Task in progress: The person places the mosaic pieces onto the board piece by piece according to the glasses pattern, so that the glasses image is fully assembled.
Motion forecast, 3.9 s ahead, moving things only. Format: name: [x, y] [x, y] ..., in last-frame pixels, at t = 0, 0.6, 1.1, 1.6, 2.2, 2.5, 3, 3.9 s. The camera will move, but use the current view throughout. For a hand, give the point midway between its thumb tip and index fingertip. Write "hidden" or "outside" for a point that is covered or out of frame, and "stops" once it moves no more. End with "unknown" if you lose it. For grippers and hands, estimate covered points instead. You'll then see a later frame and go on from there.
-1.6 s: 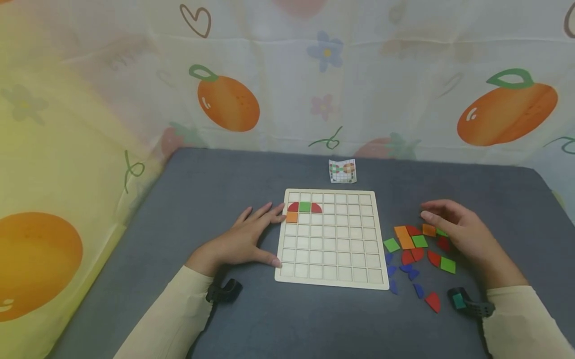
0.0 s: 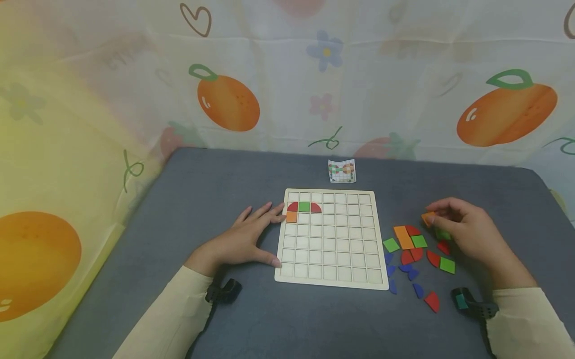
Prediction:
orange square tile: [428, 219] [394, 219] [359, 225] [332, 216] [319, 217] stops
right hand: [418, 216] [389, 217] [355, 223] [328, 214] [314, 213] [313, 213] [312, 211] [344, 194]

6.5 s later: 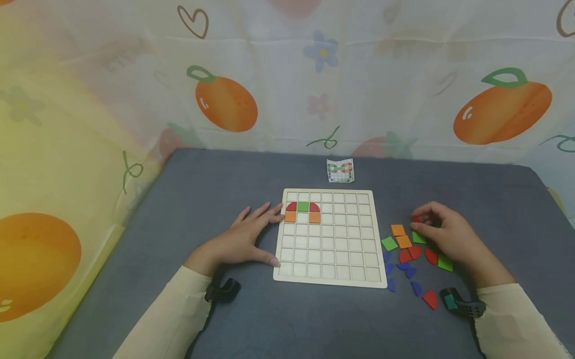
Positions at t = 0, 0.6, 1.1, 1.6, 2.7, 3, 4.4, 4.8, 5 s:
red quarter-circle tile: [417, 219] [413, 215] [403, 219] [401, 219] [376, 218] [342, 222] [289, 227] stops
right hand: [403, 221] [409, 208] [401, 220] [391, 218] [367, 220] [336, 224] [284, 228] stops

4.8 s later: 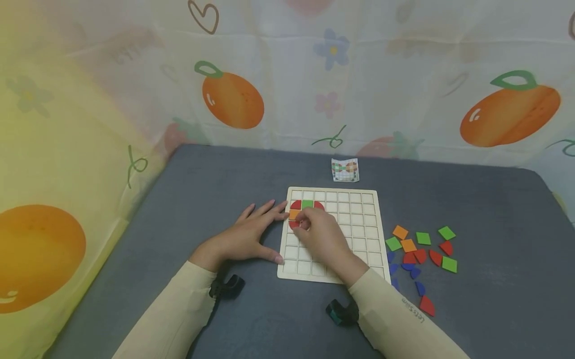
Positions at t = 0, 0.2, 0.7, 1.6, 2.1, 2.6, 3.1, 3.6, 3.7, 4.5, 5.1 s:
green square tile: [394, 243] [394, 243] [394, 243] [394, 243] [394, 243] [394, 243] [393, 241] [399, 237] [399, 237] [396, 218] [367, 214]
right hand: [289, 225] [289, 225] [298, 204] [387, 189] [407, 200] [390, 218] [384, 240] [389, 240] [391, 240] [389, 215] [362, 213]

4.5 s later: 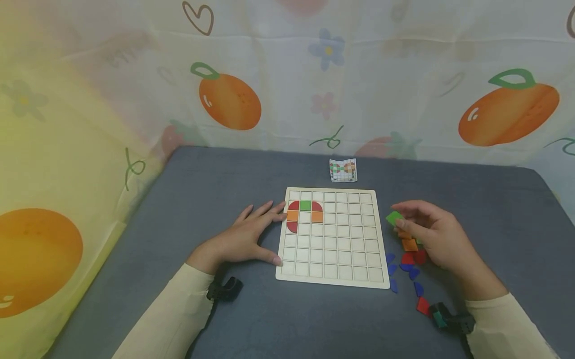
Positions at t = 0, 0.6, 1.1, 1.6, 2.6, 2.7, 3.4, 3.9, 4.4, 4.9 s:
green square tile: [394, 218] [365, 215] [329, 205] [307, 221] [304, 228] stops
right hand: [387, 215] [360, 214] [326, 202] [304, 217] [299, 218] [299, 218] [311, 207] [349, 202] [392, 204] [423, 207]

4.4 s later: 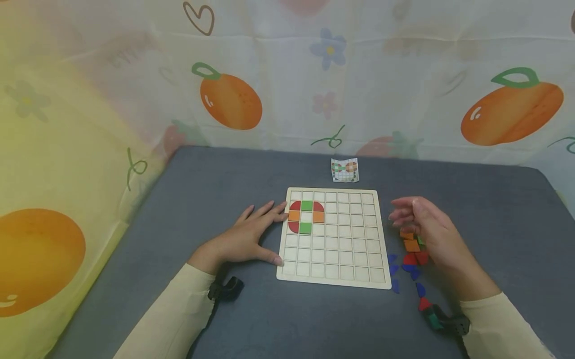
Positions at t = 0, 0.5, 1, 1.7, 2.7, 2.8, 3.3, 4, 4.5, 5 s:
red quarter-circle tile: [448, 248] [448, 248] [448, 248] [448, 246] [453, 242] [452, 243] [434, 234] [387, 242] [349, 228] [324, 227]
right hand: [394, 204] [425, 207] [450, 214] [435, 236] [442, 242] [442, 239] [425, 232] [380, 241] [343, 229] [319, 226]

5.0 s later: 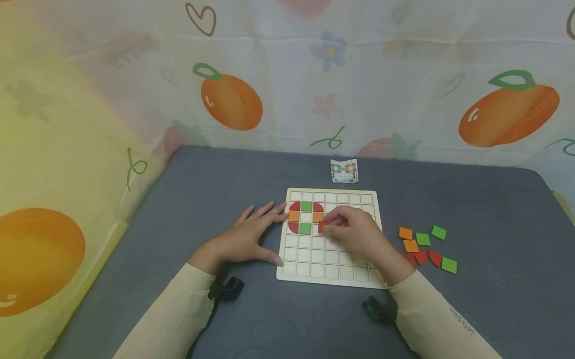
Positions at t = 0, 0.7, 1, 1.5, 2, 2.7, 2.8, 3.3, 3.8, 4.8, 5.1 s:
right hand: [318, 226] [313, 224] [308, 229] [310, 232] [311, 225] [341, 201] [349, 199] [396, 201] [432, 206] [430, 220] [427, 219]

